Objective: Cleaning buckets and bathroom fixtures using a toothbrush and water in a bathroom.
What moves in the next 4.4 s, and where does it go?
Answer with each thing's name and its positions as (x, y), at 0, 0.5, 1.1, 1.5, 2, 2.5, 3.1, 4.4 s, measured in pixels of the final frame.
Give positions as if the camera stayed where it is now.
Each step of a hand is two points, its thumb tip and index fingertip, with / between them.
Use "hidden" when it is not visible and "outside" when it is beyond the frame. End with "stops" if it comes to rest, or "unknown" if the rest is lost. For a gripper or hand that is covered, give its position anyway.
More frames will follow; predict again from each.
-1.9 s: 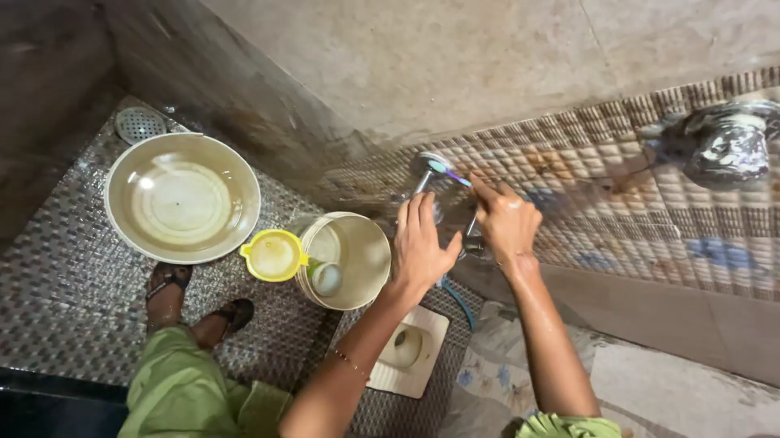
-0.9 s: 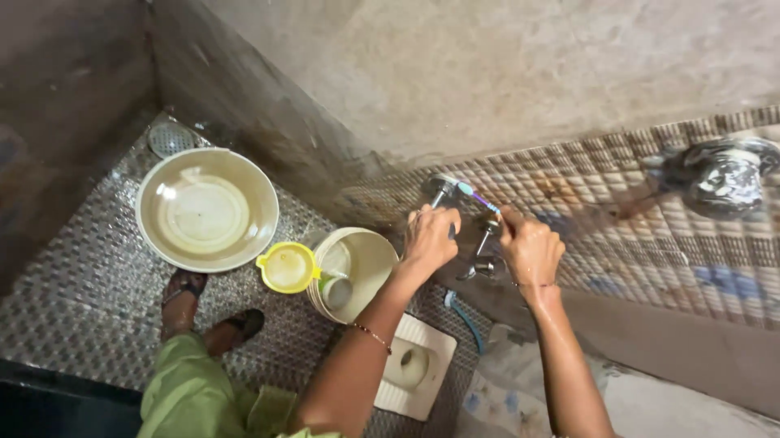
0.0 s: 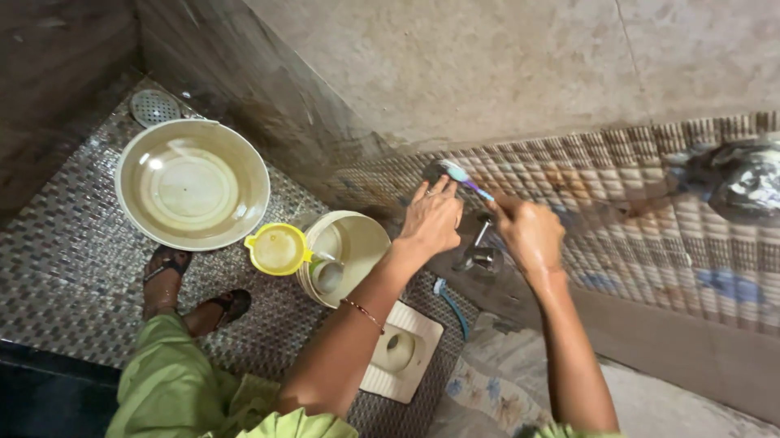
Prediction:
purple and blue toothbrush: (480, 192) (476, 185) (468, 182) (461, 173) (459, 168) (459, 168) (458, 169) (481, 181)
left hand: (446, 230)/(448, 224) (448, 228)/(450, 224) (447, 227)/(449, 223) (452, 224)/(454, 217) (458, 226)/(453, 209) stops
right hand: (490, 204)/(493, 197) (484, 198)/(486, 189) (478, 194)/(479, 185) (480, 195)/(477, 182) (484, 181)/(488, 187) (484, 177)/(489, 183) (485, 180)/(493, 186) (498, 190)/(501, 183)

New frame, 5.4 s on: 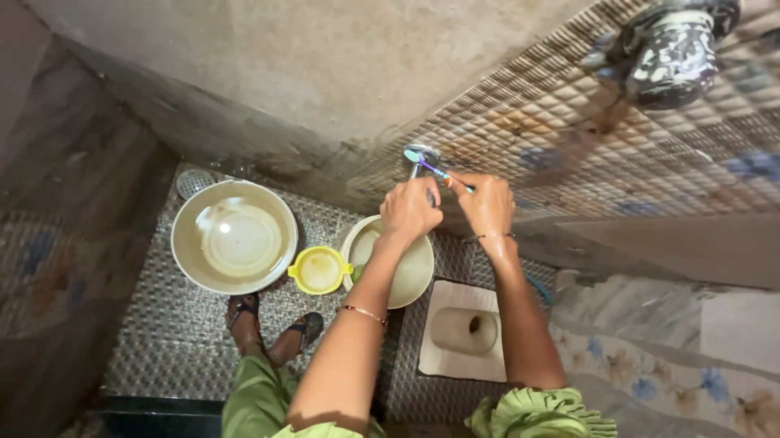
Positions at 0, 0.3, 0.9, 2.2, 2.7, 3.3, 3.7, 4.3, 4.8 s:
purple and blue toothbrush: (441, 175) (441, 179) (419, 174) (429, 191) (432, 187) (426, 186) (422, 190) (412, 189) (414, 182)
left hand: (430, 207)/(434, 201) (430, 210)/(435, 203) (430, 210)/(434, 203) (444, 202)/(429, 166) (447, 206)/(418, 156) (444, 214)/(415, 158) (442, 214)/(417, 157) (438, 205)/(417, 157) (429, 215)/(419, 157)
right hand: (450, 180)/(453, 173) (451, 184)/(455, 179) (422, 218)/(416, 222) (439, 204)/(439, 192) (432, 205)/(437, 189) (433, 203)/(441, 187) (427, 209)/(435, 191) (410, 201)/(407, 197) (366, 191)/(369, 180)

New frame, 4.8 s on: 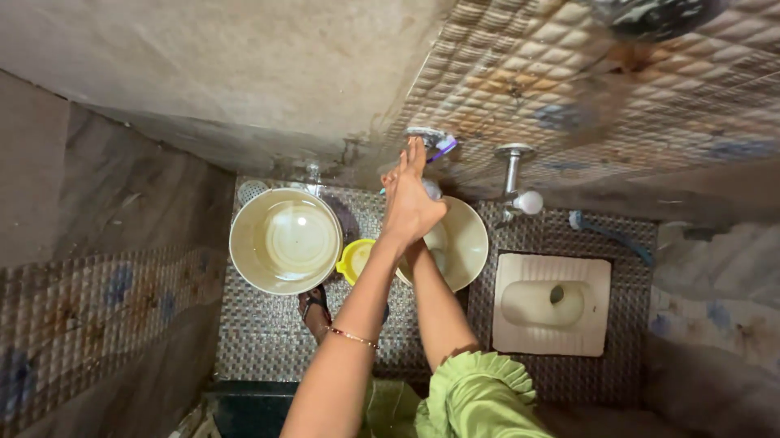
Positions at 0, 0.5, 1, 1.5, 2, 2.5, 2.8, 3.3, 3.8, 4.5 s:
purple and blue toothbrush: (431, 159) (403, 167) (417, 141) (411, 139) (424, 121) (438, 126) (440, 127) (436, 122) (427, 119) (460, 141)
left hand: (436, 201)/(414, 138) (444, 200)/(416, 138) (440, 194)/(409, 132) (433, 188)/(404, 133) (437, 188)/(405, 129) (432, 181)/(425, 158) (428, 174)/(424, 158) (434, 174)/(432, 157) stops
right hand: (381, 180)/(383, 167) (378, 183)/(381, 168) (405, 216)/(406, 200) (411, 220)/(411, 203) (415, 224)/(416, 208) (417, 218)/(418, 202) (420, 219)/(421, 203) (433, 218)/(434, 201) (410, 196)/(413, 182) (442, 175)/(453, 163)

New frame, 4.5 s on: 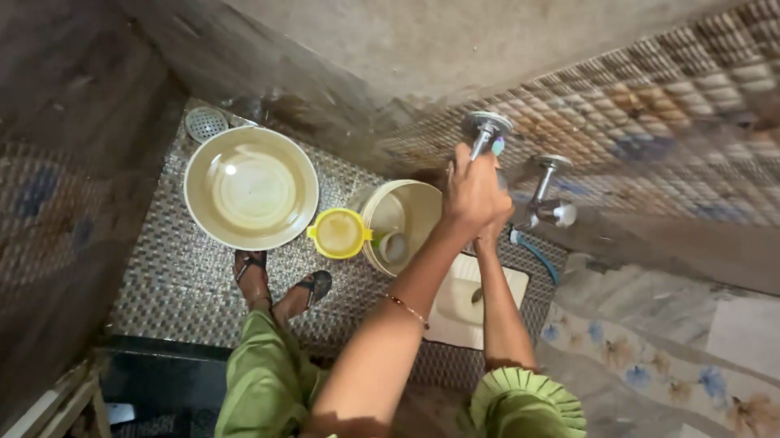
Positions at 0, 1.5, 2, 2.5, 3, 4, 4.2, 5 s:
purple and blue toothbrush: (497, 158) (539, 197) (383, 190) (368, 182) (356, 196) (374, 226) (321, 253) (244, 303)
chrome tap knob: (483, 198) (483, 198) (482, 198) (483, 182) stops
left hand: (498, 183)/(494, 167) (512, 229)/(490, 183) (483, 213)/(503, 182) (418, 191)/(418, 173) (425, 204)/(433, 182) (384, 234)/(352, 226) (327, 270)/(321, 264) (247, 328)/(243, 319)
right hand: (471, 185)/(481, 176) (536, 223)/(535, 209) (381, 192)/(372, 188) (412, 180)/(402, 179) (380, 184)/(367, 189) (368, 250)/(360, 247) (349, 244)/(344, 245) (368, 223)/(374, 232)

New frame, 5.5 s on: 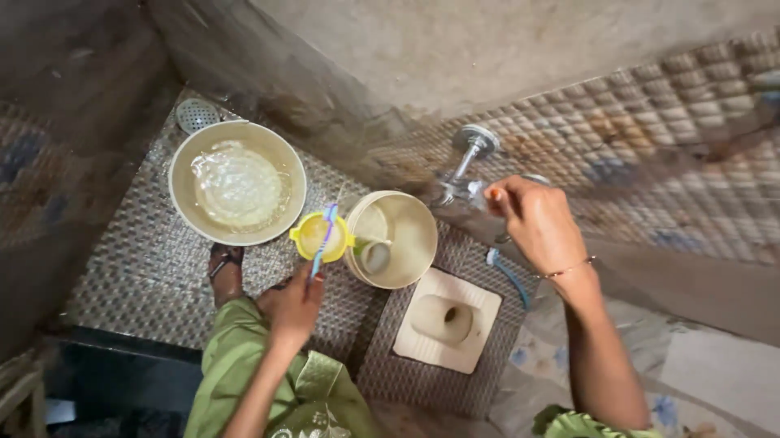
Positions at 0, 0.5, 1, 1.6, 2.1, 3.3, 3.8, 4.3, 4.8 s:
purple and blue toothbrush: (323, 243) (427, 248) (457, 223) (452, 213) (444, 217) (457, 237) (442, 213) (437, 214) (454, 205)
left hand: (318, 278)/(316, 264) (411, 286)/(416, 270) (263, 309)/(266, 291) (175, 341)/(176, 324) (157, 343)/(154, 330) (169, 357)/(164, 343) (162, 357)/(158, 341) stops
right hand: (500, 193)/(494, 194) (417, 261)/(406, 265) (458, 228)/(453, 241) (454, 226)/(449, 250) (454, 222)/(449, 241) (463, 236)/(462, 254) (449, 225)/(450, 242) (445, 218)/(448, 234) (453, 213)/(453, 232)

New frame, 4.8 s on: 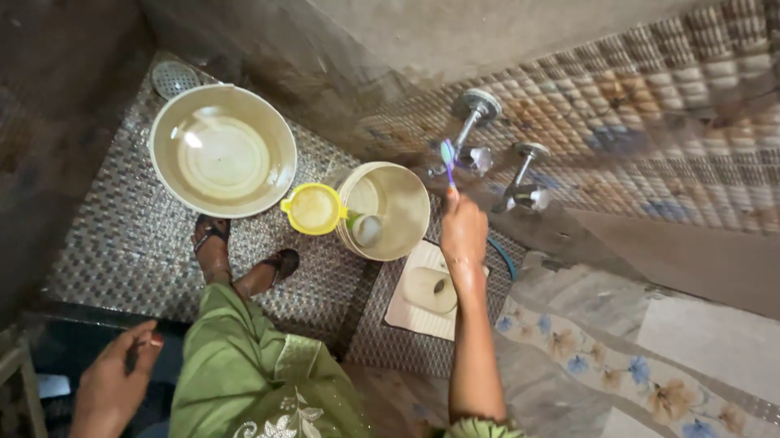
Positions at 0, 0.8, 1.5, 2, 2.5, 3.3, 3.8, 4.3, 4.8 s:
purple and blue toothbrush: (451, 181) (457, 182) (438, 193) (434, 184) (421, 178) (421, 189) (420, 184) (453, 146) (438, 165)
left hand: (154, 342)/(148, 324) (163, 337)/(155, 320) (251, 274)/(246, 251) (517, 173)/(519, 153) (541, 125)/(512, 135) (512, 120)/(492, 137) (510, 122)/(494, 137) (486, 131)/(511, 117) (484, 136)/(518, 110)
right hand: (450, 190)/(449, 209) (454, 194)/(446, 211) (444, 197)/(433, 184) (429, 184)/(421, 189) (413, 190)/(408, 191) (416, 197)/(412, 206) (428, 172)/(420, 179) (447, 149)/(446, 158) (436, 175)/(432, 179)

